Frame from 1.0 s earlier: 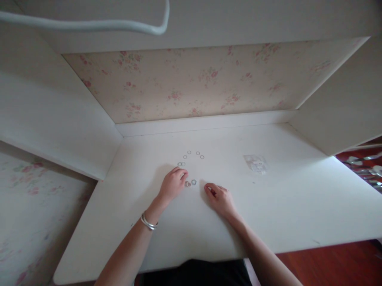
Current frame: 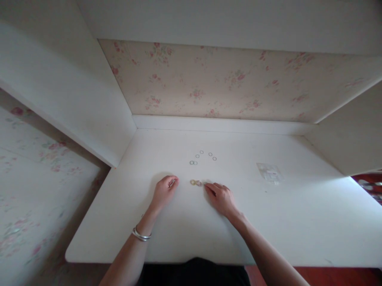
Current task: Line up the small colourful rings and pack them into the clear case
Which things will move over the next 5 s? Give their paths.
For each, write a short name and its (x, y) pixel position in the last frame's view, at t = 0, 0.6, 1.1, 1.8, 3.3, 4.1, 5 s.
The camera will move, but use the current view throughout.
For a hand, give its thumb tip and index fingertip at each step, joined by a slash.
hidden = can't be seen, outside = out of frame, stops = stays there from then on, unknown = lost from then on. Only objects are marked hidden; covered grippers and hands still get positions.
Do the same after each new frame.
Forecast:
blue ring: (197, 156) (197, 156) (203, 161) (205, 184) hidden hidden hidden
blue ring: (202, 152) (202, 152) (202, 152) (202, 152) (207, 182) hidden hidden
blue ring: (215, 159) (215, 159) (215, 159) (215, 159) (215, 159) (215, 159) (213, 176)
left hand: (178, 180)/(179, 180) (178, 180)/(179, 180) (178, 180)/(179, 181) (179, 180)/(179, 181) (209, 182)/(209, 184) (197, 179)/(197, 179) (183, 187)/(185, 188)
right hand: (209, 188)/(205, 187) (203, 163)/(200, 160) (205, 162)/(203, 165) (210, 186)/(206, 186) (224, 184)/(220, 185) (222, 179)/(219, 176) (215, 177)/(212, 177)

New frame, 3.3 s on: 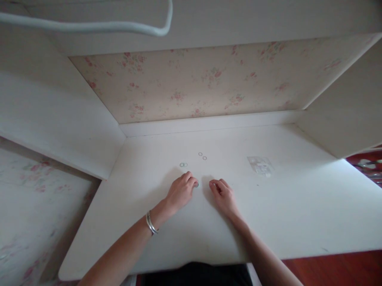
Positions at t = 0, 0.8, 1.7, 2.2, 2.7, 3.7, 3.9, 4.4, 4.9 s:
blue ring: (205, 158) (205, 158) (203, 176) (194, 185) hidden hidden hidden hidden hidden
blue ring: (200, 154) (200, 154) (200, 154) (200, 154) (200, 154) (200, 154) (201, 155) (198, 171) (197, 185)
left hand: (196, 184)/(197, 185) (183, 182)/(184, 182) (172, 191)/(174, 192) (172, 191)/(175, 192) (184, 176)/(185, 178) (199, 158)/(200, 156) (200, 158)/(200, 158) (196, 171)/(196, 173) (196, 187)/(197, 188)
right hand: (212, 184)/(209, 185) (210, 179)/(208, 176) (204, 177)/(201, 178) (198, 188)/(195, 189) (214, 184)/(212, 185) stops

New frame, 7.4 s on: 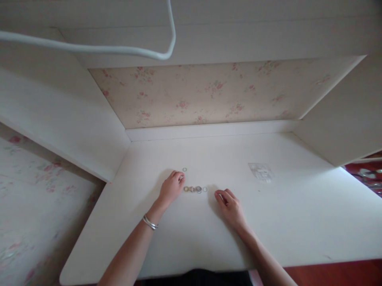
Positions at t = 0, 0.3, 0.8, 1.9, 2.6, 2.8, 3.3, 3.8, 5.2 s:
green ring: (184, 169) (185, 169) (185, 171) (206, 189) hidden hidden hidden hidden hidden
green ring: hidden hidden hidden (186, 171) (186, 171) (184, 172) (194, 173) (203, 189) (203, 190)
left hand: (184, 178)/(184, 177) (186, 172)/(186, 171) (185, 172)/(186, 174) (205, 184)/(206, 187) (169, 194)/(171, 193) (170, 193)/(171, 192) (168, 192)/(171, 191) (168, 191)/(170, 191) (171, 188)/(174, 187)
right hand: (217, 195)/(215, 195) (217, 194)/(214, 195) (217, 194)/(214, 195) (220, 193)/(215, 194) (194, 176)/(191, 176) (187, 173)/(185, 174) (196, 173)/(194, 176) (208, 190)/(205, 192) (246, 167)/(253, 161)

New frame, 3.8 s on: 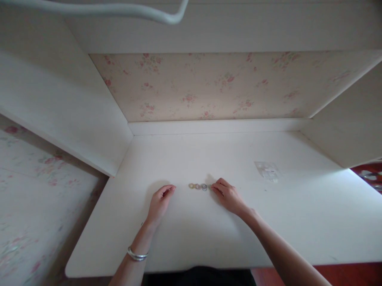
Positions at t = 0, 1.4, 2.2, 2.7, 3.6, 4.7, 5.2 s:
clear compartment case: (267, 171) (263, 168) (197, 165) (196, 165) (197, 167) stops
clear case lid: (267, 169) (263, 166) (197, 162) (197, 163) (227, 166) (230, 173) (230, 173)
left hand: (174, 188)/(175, 187) (177, 185)/(179, 184) (199, 175)/(193, 157) (198, 171)/(195, 160) (198, 176)/(193, 160) (183, 186)/(185, 183) (180, 187)/(183, 185)
right hand: (215, 188)/(211, 190) (254, 166)/(261, 160) (197, 166)/(199, 158) (197, 166)/(199, 159) (234, 164)/(231, 168) (199, 192)/(198, 193) (192, 187)/(192, 187)

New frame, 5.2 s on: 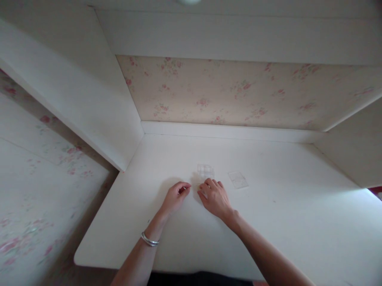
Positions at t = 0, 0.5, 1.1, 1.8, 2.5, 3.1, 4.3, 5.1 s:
yellow ring: (199, 189) (197, 187) (206, 171) (204, 170) (204, 170) hidden hidden hidden
yellow ring: hidden hidden hidden (200, 187) (203, 189) (203, 188) (207, 170) hidden
left hand: (189, 189)/(191, 187) (189, 189)/(192, 188) (190, 190)/(193, 189) (194, 192)/(196, 190) (202, 190)/(203, 190) (200, 188)/(201, 188) (191, 187)/(193, 188) (192, 189)/(194, 190)
right hand: (201, 190)/(201, 190) (197, 186)/(198, 189) (208, 171)/(206, 171) (221, 182)/(218, 182) (230, 196)/(226, 196) (231, 196)/(226, 196) (211, 197)/(207, 193) (205, 187)/(202, 189)

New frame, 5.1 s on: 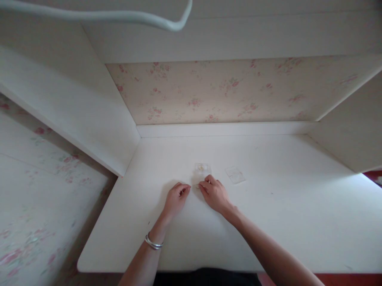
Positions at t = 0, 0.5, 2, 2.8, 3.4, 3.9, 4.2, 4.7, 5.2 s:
yellow ring: (198, 186) (202, 167) hidden hidden hidden hidden hidden hidden hidden
yellow ring: hidden hidden (199, 187) (199, 187) (196, 188) (195, 183) (202, 166) (201, 169) hidden
left hand: (189, 188)/(192, 189) (191, 190)/(194, 191) (198, 180)/(199, 181) (192, 180)/(193, 180) (190, 191)/(192, 191) (189, 191)/(191, 191) (189, 191)/(191, 193) (193, 195)/(197, 196) (205, 192)/(207, 193)
right hand: (201, 185)/(199, 187) (205, 166)/(202, 167) (229, 185)/(226, 186) (222, 189)/(218, 189) (198, 188)/(198, 192) (200, 185)/(198, 185) (205, 166)/(203, 167) (215, 171)/(213, 173) (233, 184)/(230, 185)

